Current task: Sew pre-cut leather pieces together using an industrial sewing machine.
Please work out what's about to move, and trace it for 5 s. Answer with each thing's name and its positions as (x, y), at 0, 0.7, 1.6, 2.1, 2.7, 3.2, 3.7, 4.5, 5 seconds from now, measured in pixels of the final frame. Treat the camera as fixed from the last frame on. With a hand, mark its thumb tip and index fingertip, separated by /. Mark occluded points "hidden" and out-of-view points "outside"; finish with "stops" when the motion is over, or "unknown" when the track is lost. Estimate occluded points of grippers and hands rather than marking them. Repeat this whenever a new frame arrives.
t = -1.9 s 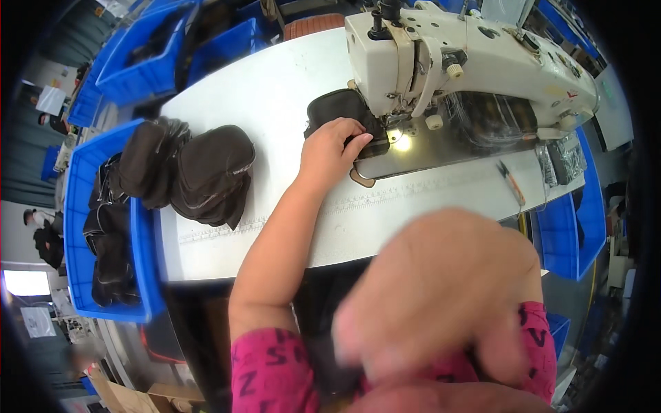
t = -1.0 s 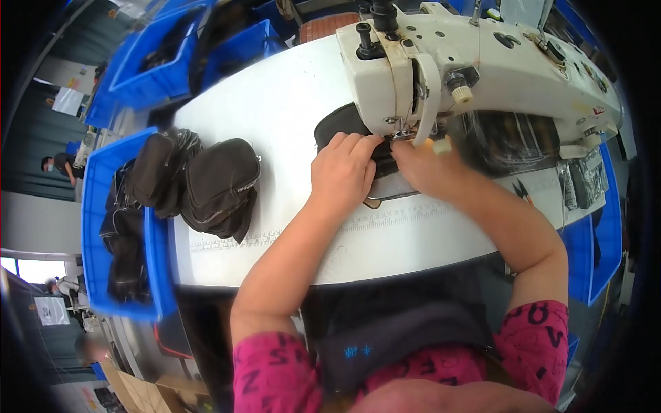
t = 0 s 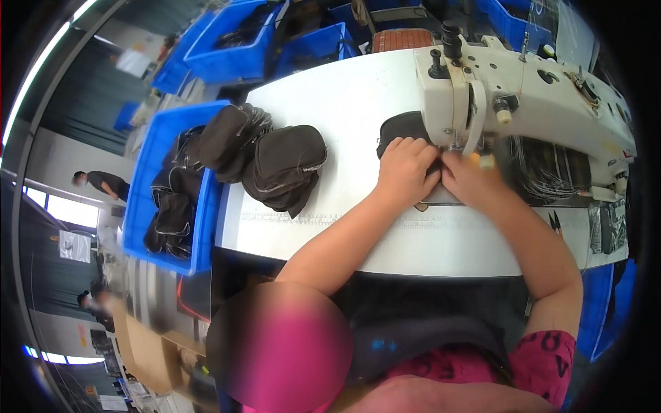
black zippered leather pouch: (407, 136) (406, 139) (404, 162) (405, 156) (401, 151) (396, 148) (396, 154) (405, 168) (397, 153)
left hand: (432, 169)/(434, 157) (433, 164)/(437, 156) (423, 173)/(426, 169) (424, 174)/(431, 167) (427, 178)/(435, 172) (430, 174)/(437, 166) (423, 173)/(430, 162) (421, 182)/(422, 161) (423, 167)/(421, 158)
right hand: (447, 169)/(449, 163) (452, 173)/(451, 168) (447, 216)/(439, 189) (446, 218)/(442, 195) (433, 219)/(436, 194) (430, 222)/(438, 193) (429, 217)/(438, 193) (433, 214)/(437, 193) (445, 208)/(441, 195)

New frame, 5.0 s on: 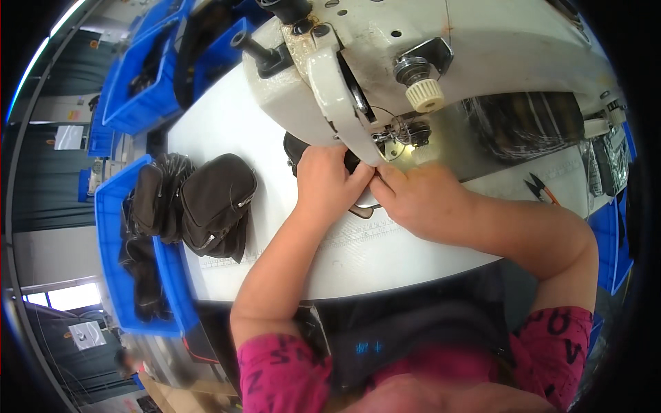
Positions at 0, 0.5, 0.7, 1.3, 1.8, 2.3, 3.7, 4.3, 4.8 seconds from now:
left hand: (360, 158)/(354, 146) (359, 160)/(372, 141) (358, 165)/(373, 147) (368, 166)/(370, 150) (359, 170)/(370, 154) (369, 166)/(377, 151) (368, 177)/(380, 149) (344, 160)/(353, 140) (365, 159)/(367, 144)
right hand: (400, 197)/(391, 184) (397, 198)/(390, 186) (398, 199)/(392, 187) (396, 200)/(386, 180) (397, 197)/(387, 183) (400, 197)/(390, 180) (396, 203)/(393, 193) (379, 193)/(370, 181) (388, 209)/(383, 200)

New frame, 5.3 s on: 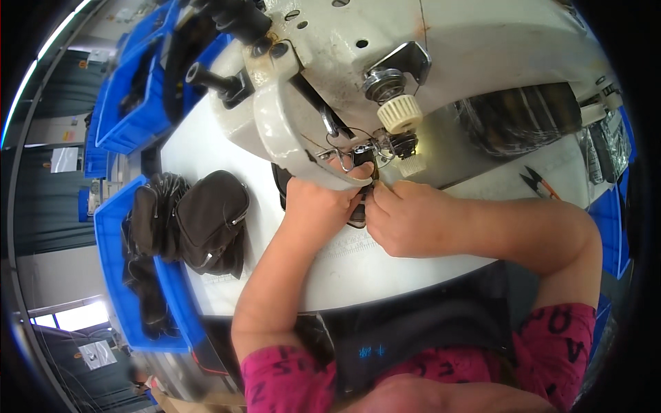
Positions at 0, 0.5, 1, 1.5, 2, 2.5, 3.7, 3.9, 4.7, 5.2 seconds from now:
black zippered leather pouch: (315, 184) (312, 187) (314, 184) (314, 186) (315, 182) (309, 177) (311, 153) stops
left hand: (355, 192)/(363, 172) (359, 197)/(370, 168) (368, 191)/(370, 164) (364, 201)/(370, 178) (368, 199)/(375, 175) (361, 183)/(365, 155) (361, 164)/(358, 147) (363, 164)/(359, 147) (369, 171)/(360, 158) (363, 168)/(358, 156)
right hand: (390, 225)/(386, 215) (399, 228)/(397, 218) (398, 226)/(393, 212) (404, 223)/(392, 200) (404, 226)/(392, 202) (400, 215)/(389, 191) (384, 156)/(387, 148) (383, 155)/(388, 152) (389, 162)/(383, 156) (394, 158)/(382, 151)

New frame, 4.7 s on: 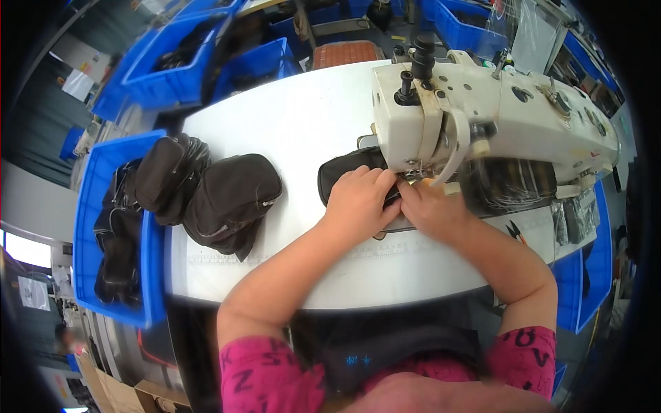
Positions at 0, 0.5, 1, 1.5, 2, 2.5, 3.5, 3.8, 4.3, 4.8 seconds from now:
black zippered leather pouch: (351, 170) (350, 170) (351, 175) (354, 178) (357, 180) (354, 180) (352, 182) (350, 181) (350, 193) (347, 187)
left hand: (392, 200)/(389, 186) (385, 197)/(387, 185) (381, 195)/(387, 179) (383, 191)/(390, 180) (387, 200)/(388, 182) (380, 196)/(389, 177) (383, 194)/(384, 190) (378, 196)/(384, 189) (374, 202)/(383, 193) (375, 201)/(382, 193)
right hand: (409, 197)/(409, 190) (412, 195)/(407, 186) (404, 196)/(405, 187) (402, 196)/(391, 178) (405, 193)/(389, 173) (400, 195)/(397, 189) (400, 201)/(386, 182) (404, 235)/(394, 213) (401, 239)/(397, 220) (406, 238)/(402, 223)

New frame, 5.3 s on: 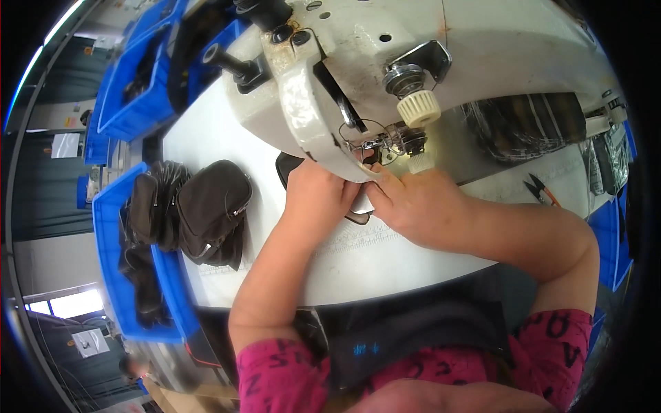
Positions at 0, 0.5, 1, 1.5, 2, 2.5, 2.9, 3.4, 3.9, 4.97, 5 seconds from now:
black zippered leather pouch: (314, 168) (311, 161) (309, 157) (312, 165) (327, 181) (329, 183) (337, 180) (329, 181) (333, 181) (346, 202) (346, 202)
left hand: (358, 168)/(362, 152) (361, 166)/(366, 154) (361, 161)/(365, 151) (361, 160)/(360, 149) (359, 166)/(363, 158) (356, 169)/(361, 160) (360, 220)/(365, 165) (330, 181)/(352, 158) (343, 183)/(351, 164) (361, 168)/(361, 157) (361, 167)/(361, 156)
right hand: (396, 203)/(389, 189) (393, 207)/(379, 190) (389, 205)/(380, 190) (392, 203)/(382, 187) (394, 203)/(391, 194) (396, 203)/(391, 195) (402, 201)/(391, 188) (400, 182)/(380, 165) (383, 195)/(375, 189) (396, 215)/(396, 205) (396, 214)/(396, 205)

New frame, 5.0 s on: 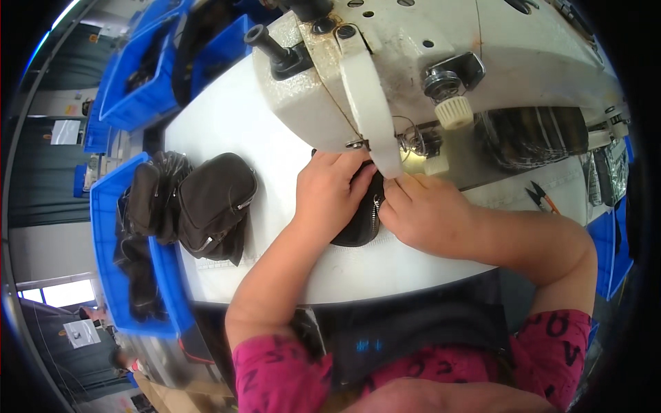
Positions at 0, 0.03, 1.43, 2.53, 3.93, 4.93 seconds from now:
black zippered leather pouch: (351, 201) (351, 202) (344, 191) (342, 182) (343, 175) (349, 189)
left hand: (368, 169)/(369, 158) (368, 168)/(369, 157) (353, 190)/(371, 166) (373, 188)/(386, 161) (340, 197)/(347, 170) (367, 195)/(384, 174)
right hand: (400, 216)/(401, 207) (400, 216)/(401, 207) (395, 215)/(393, 205) (402, 217)/(404, 209) (384, 217)/(377, 210) (397, 238)/(400, 227)

